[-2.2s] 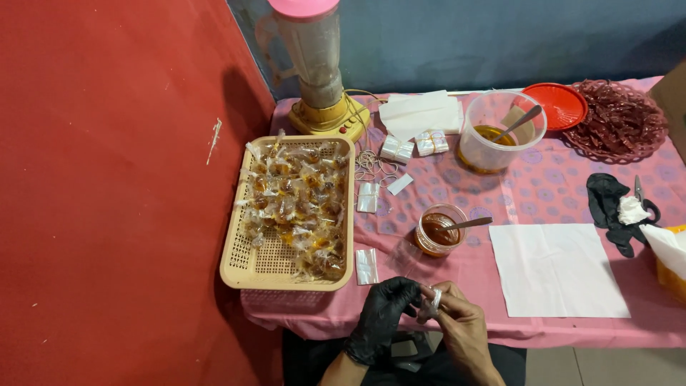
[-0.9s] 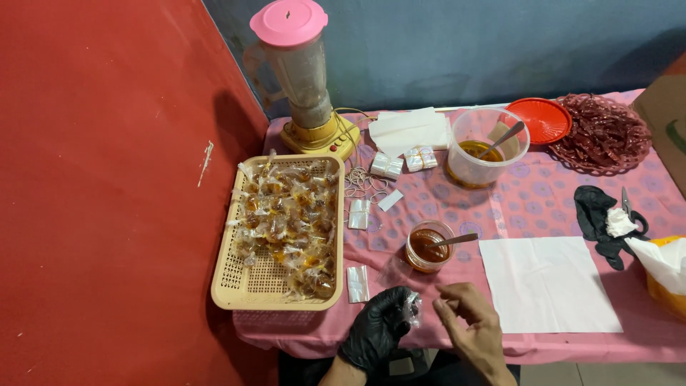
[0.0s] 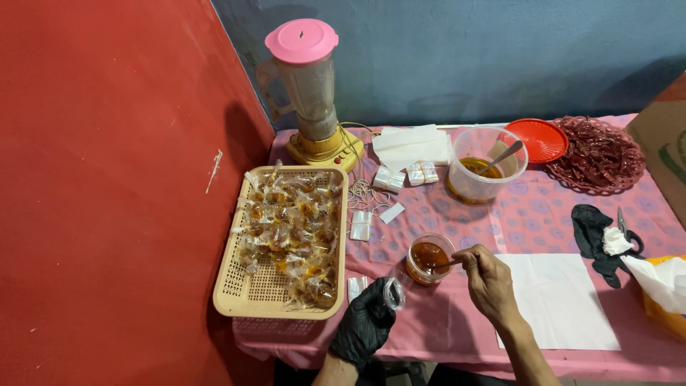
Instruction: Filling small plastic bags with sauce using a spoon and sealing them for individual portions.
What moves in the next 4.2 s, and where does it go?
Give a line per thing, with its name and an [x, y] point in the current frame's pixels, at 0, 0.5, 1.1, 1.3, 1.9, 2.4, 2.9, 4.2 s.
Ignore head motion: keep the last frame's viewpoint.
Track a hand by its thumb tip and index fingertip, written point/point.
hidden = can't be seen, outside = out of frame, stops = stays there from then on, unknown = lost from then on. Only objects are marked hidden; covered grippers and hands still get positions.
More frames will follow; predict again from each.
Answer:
small clear plastic bag: [393, 294] [395, 288] [396, 284] [397, 282] [395, 280] [395, 276] [395, 276] [401, 264]
metal spoon: [449, 263] [460, 264] [462, 263] [460, 261] [449, 262] [463, 263] [452, 265] [475, 258]
left hand: [380, 285]/[389, 278] [382, 281]/[394, 272] [383, 279]/[389, 272] [383, 277]/[391, 269] [382, 275]/[391, 267] [384, 273]/[389, 263] [383, 273]/[388, 264] [388, 260]/[392, 253]
right hand: [464, 254]/[454, 258] [494, 247]/[474, 254] [498, 244]/[478, 253] [509, 244]/[489, 252] [465, 254]/[452, 257] [507, 247]/[488, 256] [465, 251]/[453, 260] [519, 247]/[500, 254]

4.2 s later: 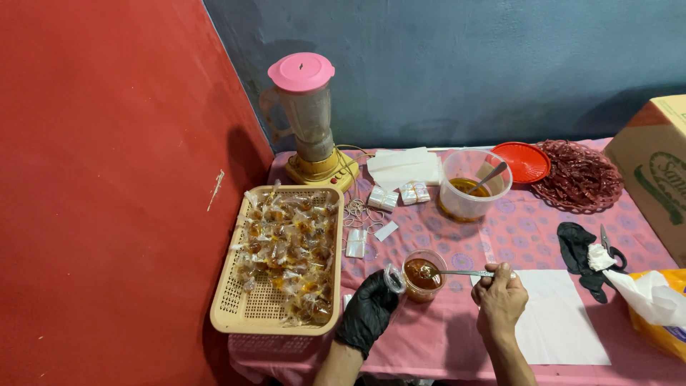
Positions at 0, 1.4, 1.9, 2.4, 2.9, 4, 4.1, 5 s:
small clear plastic bag: [394, 280] [405, 280] [399, 278] [391, 278] [390, 280] [412, 281] stops
metal spoon: [464, 272] [428, 294] [441, 287] [448, 273] [458, 273] [465, 272] [465, 273] [457, 284]
left hand: [382, 276]/[386, 270] [400, 278]/[402, 273] [391, 275]/[392, 276] [386, 280]/[388, 271] [386, 281]/[386, 271] [406, 278]/[412, 270] stops
right hand: [506, 262]/[489, 268] [442, 291]/[435, 295] [481, 284]/[462, 288] [469, 261]/[458, 265] [500, 259]/[482, 266] [516, 259]/[496, 265] [514, 263]/[493, 266] [499, 283]/[481, 280]

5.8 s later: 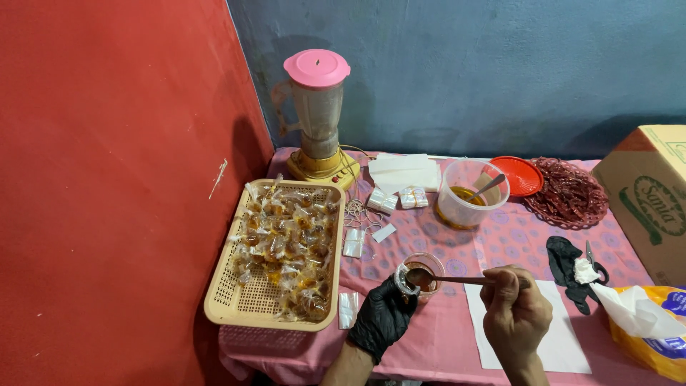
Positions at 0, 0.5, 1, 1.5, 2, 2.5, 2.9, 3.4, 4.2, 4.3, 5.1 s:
small clear plastic bag: [406, 281] [403, 282] [418, 279] [429, 285] [437, 293] [437, 293] [443, 298] [441, 311] [444, 310] [443, 315] [432, 327]
metal spoon: [464, 280] [444, 277] [446, 271] stops
left hand: [401, 279]/[407, 269] [395, 278]/[401, 270] [405, 277]/[414, 273] [417, 290]/[424, 276] [425, 298]/[429, 284] [418, 308]/[415, 292] [430, 304]/[441, 293] [435, 311]/[433, 308] [431, 308]/[425, 309] [430, 308]/[422, 314] [422, 316]/[408, 322]
right hand: [510, 272]/[487, 276] [463, 270]/[454, 271] [415, 304]/[424, 288] [432, 293]/[435, 291] [442, 292]/[446, 287] [436, 296]/[437, 288] [438, 300]/[428, 297] [451, 301]/[445, 300] [474, 301]/[452, 294] [464, 297]/[445, 301] [439, 320]/[433, 288]

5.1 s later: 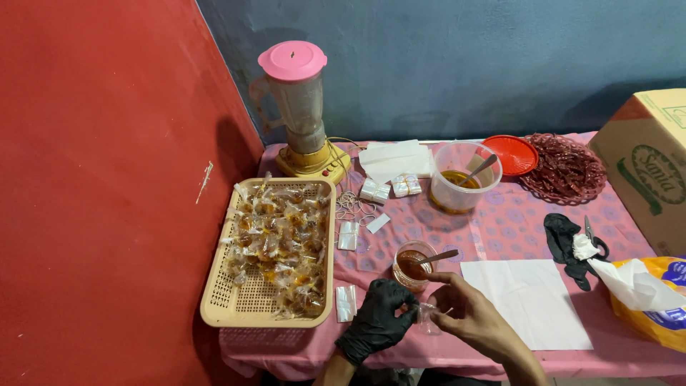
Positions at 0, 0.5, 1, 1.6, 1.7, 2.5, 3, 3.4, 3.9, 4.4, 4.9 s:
small clear plastic bag: [427, 315] [423, 313] [430, 305] [417, 303] [418, 297] [421, 300] [425, 299] [418, 295] [409, 297] [390, 315] [389, 319]
left hand: [416, 306]/[402, 313] [418, 306]/[405, 314] [426, 301]/[422, 296] [420, 294]/[409, 302] [423, 295]/[407, 305] [426, 300]/[411, 307] [422, 301]/[411, 304] [417, 303]/[413, 305] [416, 308]/[402, 301] [404, 292]/[412, 305] [402, 299]/[410, 312]
right hand: [432, 308]/[426, 276] [435, 304]/[426, 274] [430, 298]/[430, 300] [427, 304]/[429, 296] [433, 299]/[435, 295] [433, 300]/[433, 303] [445, 288]/[428, 268] [438, 286]/[427, 256] [411, 290]/[402, 274] [407, 279]/[404, 286] [410, 286]/[403, 293]

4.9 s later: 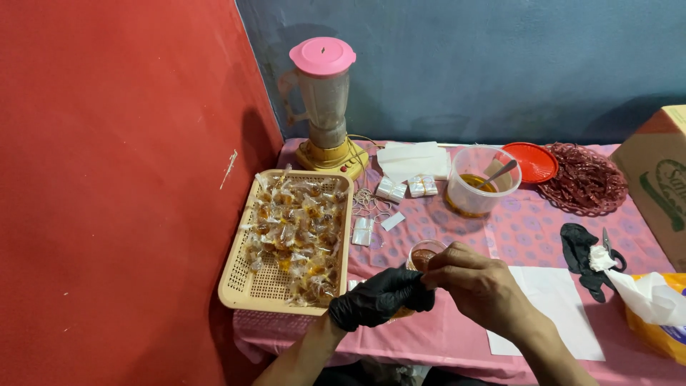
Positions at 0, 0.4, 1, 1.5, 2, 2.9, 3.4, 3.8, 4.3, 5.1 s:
small clear plastic bag: [408, 307] [415, 300] [405, 279] [421, 277] [422, 274] [420, 291] [412, 321] [427, 318] [422, 284] [421, 312]
left hand: [422, 289]/[428, 303] [426, 288]/[448, 302] [403, 255]/[409, 273] [418, 260]/[423, 276] [421, 260]/[428, 270] [427, 272]/[434, 290] [429, 311]/[423, 333] [422, 316]/[414, 319] [406, 280]/[410, 277] [417, 298]/[416, 300]
right hand: [431, 276]/[424, 282] [446, 261]/[440, 272] [427, 287]/[426, 277] [430, 266]/[421, 265] [428, 278]/[430, 261] [446, 299]/[427, 285] [434, 322]/[424, 316] [461, 315]/[460, 320] [417, 299]/[412, 291] [425, 297]/[421, 300]

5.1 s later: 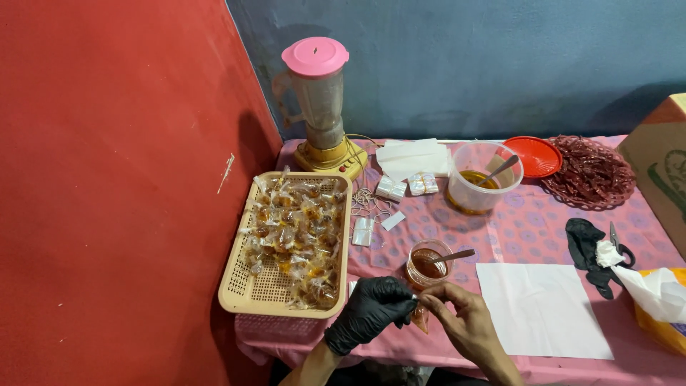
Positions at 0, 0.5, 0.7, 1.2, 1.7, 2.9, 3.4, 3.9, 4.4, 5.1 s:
small clear plastic bag: [420, 315] [418, 321] [417, 322] [423, 340] [422, 339] [425, 335] [416, 333] [418, 330] [420, 338] [369, 299]
left hand: [416, 301]/[415, 302] [417, 307]/[411, 308] [414, 307]/[411, 309] [420, 320]/[418, 321] [420, 319]/[424, 318] [421, 318]/[422, 309] [418, 315]/[419, 311] [418, 314]/[416, 312] [428, 319]/[420, 315] [360, 292]/[357, 294]
right hand: [424, 299]/[421, 302] [424, 314]/[417, 306] [421, 320]/[417, 314] [425, 321]/[425, 302] [426, 325]/[425, 293] [427, 319]/[446, 271] [425, 318]/[418, 309] [426, 310]/[422, 316] [433, 305]/[424, 307] [379, 306]/[378, 286]

